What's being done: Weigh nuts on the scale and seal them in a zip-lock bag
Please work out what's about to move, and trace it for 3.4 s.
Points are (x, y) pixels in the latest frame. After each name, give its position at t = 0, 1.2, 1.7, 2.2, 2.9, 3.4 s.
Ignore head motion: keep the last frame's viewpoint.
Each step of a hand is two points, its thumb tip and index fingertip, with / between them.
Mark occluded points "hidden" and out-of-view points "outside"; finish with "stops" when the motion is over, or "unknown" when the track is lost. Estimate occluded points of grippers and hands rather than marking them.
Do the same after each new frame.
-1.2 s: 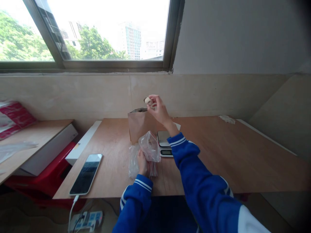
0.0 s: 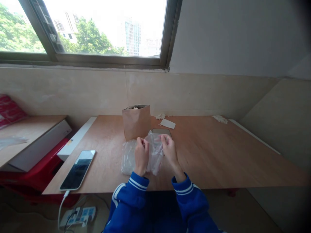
clear zip-lock bag: (154, 151) (143, 156) stops
left hand: (148, 141)/(146, 144) (147, 153)/(145, 144) (146, 153)/(145, 144) (146, 152)/(144, 144) (144, 106)/(146, 104) (143, 106)/(142, 111)
right hand: (161, 135)/(158, 136) (173, 155)/(168, 149) (170, 156)/(166, 150) (189, 138)/(185, 136) (189, 139)/(185, 139) (189, 139)/(185, 139)

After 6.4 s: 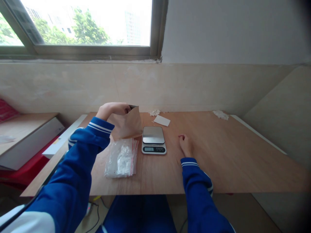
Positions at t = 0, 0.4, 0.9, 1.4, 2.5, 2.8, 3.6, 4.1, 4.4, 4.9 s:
handful of nut slices: hidden hidden (124, 103) (122, 104) (130, 92) (154, 129) (156, 132) stops
left hand: (127, 117)/(131, 117) (126, 113)/(129, 113) (128, 106)/(128, 103) (126, 106)/(127, 103) (132, 95)/(131, 89) (157, 128)/(157, 125) (159, 135)/(161, 130) (138, 117)/(144, 114) (122, 105)/(126, 105) (124, 110)/(129, 112)

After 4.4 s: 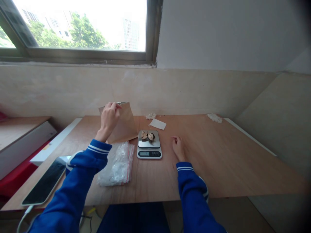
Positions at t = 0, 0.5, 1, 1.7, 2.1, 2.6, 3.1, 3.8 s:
brown paper pouch: (121, 124) (120, 128) (121, 130) (120, 130) (120, 128) (119, 124) stops
pale nut slice with dark rind: hidden hidden hidden hidden hidden (145, 135) (146, 142) (145, 142)
left hand: (117, 109)/(121, 109) (119, 114)/(124, 116) (125, 124)/(131, 123) (124, 126)/(130, 127) (122, 114)/(125, 114) (146, 133)/(146, 130) (145, 143)/(144, 141) (113, 110)/(116, 106)

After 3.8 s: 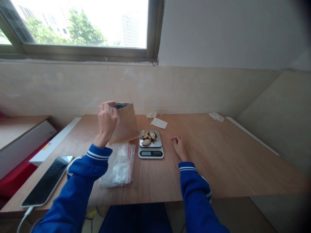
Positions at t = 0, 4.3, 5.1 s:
brown paper pouch: (123, 124) hidden (119, 131)
right hand: (175, 140)/(172, 140) (148, 146)/(146, 142) (156, 143)/(151, 139)

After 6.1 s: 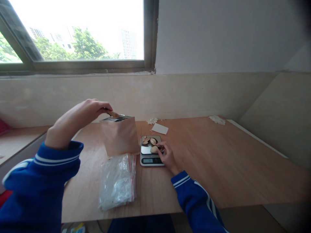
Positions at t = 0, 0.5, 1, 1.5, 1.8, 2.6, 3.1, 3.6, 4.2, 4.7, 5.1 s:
clear zip-lock bag: (120, 181) (120, 181) (120, 181) (120, 181) (120, 181) (120, 181) (120, 180) (124, 172) (126, 162) (132, 157) (132, 158)
pale nut slice with dark rind: (154, 150) (178, 145) (180, 147) stops
dark-rimmed brown nut slice: hidden (147, 141) (157, 148) (155, 149) (153, 148) (162, 153) (170, 149) (168, 151) stops
brown nut slice: hidden (139, 154) (148, 158) (135, 155) (136, 154) (148, 150) (148, 149) (148, 149) (148, 149) (154, 150) (146, 152)
right hand: (158, 149)/(157, 146) (183, 143)/(182, 142) (159, 153)/(158, 144) (152, 151)/(152, 145) (150, 149)/(151, 146) (159, 152)/(161, 148) (166, 145)/(170, 147) (142, 159)/(141, 159) (156, 144)/(157, 147) (158, 146)/(162, 149) (149, 151)/(152, 151)

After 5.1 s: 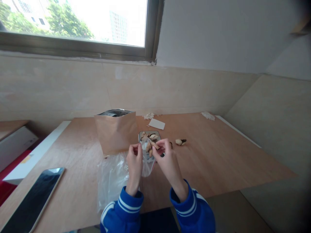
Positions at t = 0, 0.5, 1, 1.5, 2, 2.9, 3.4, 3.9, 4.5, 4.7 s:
clear zip-lock bag: (145, 160) (140, 156) (137, 159) (139, 159) (139, 160) (138, 156) (147, 157) (153, 158) (154, 163) (155, 163)
handful of nut slices: (150, 137) (150, 137) (144, 136) (141, 151) (140, 151) (135, 146) (143, 149) (152, 159) (149, 164) (150, 164)
brown nut slice: (150, 149) (143, 160) (139, 164) (141, 159) (141, 159) (140, 156) (148, 160) (155, 163) stops
left hand: (140, 144)/(141, 146) (131, 145)/(131, 149) (128, 147)/(128, 151) (128, 147)/(128, 151) (129, 147)/(129, 152) (127, 148)/(127, 151) (127, 149)/(126, 146) (142, 152)/(146, 150) (138, 149)/(140, 152) (140, 151)/(141, 152)
right hand: (153, 148)/(156, 147) (154, 135)/(149, 135) (144, 135)/(143, 134) (150, 133)/(148, 132) (152, 137)/(151, 133) (143, 165)/(148, 144) (161, 151)/(151, 146) (166, 152)/(156, 146) (167, 149)/(164, 154) (167, 149)/(164, 150)

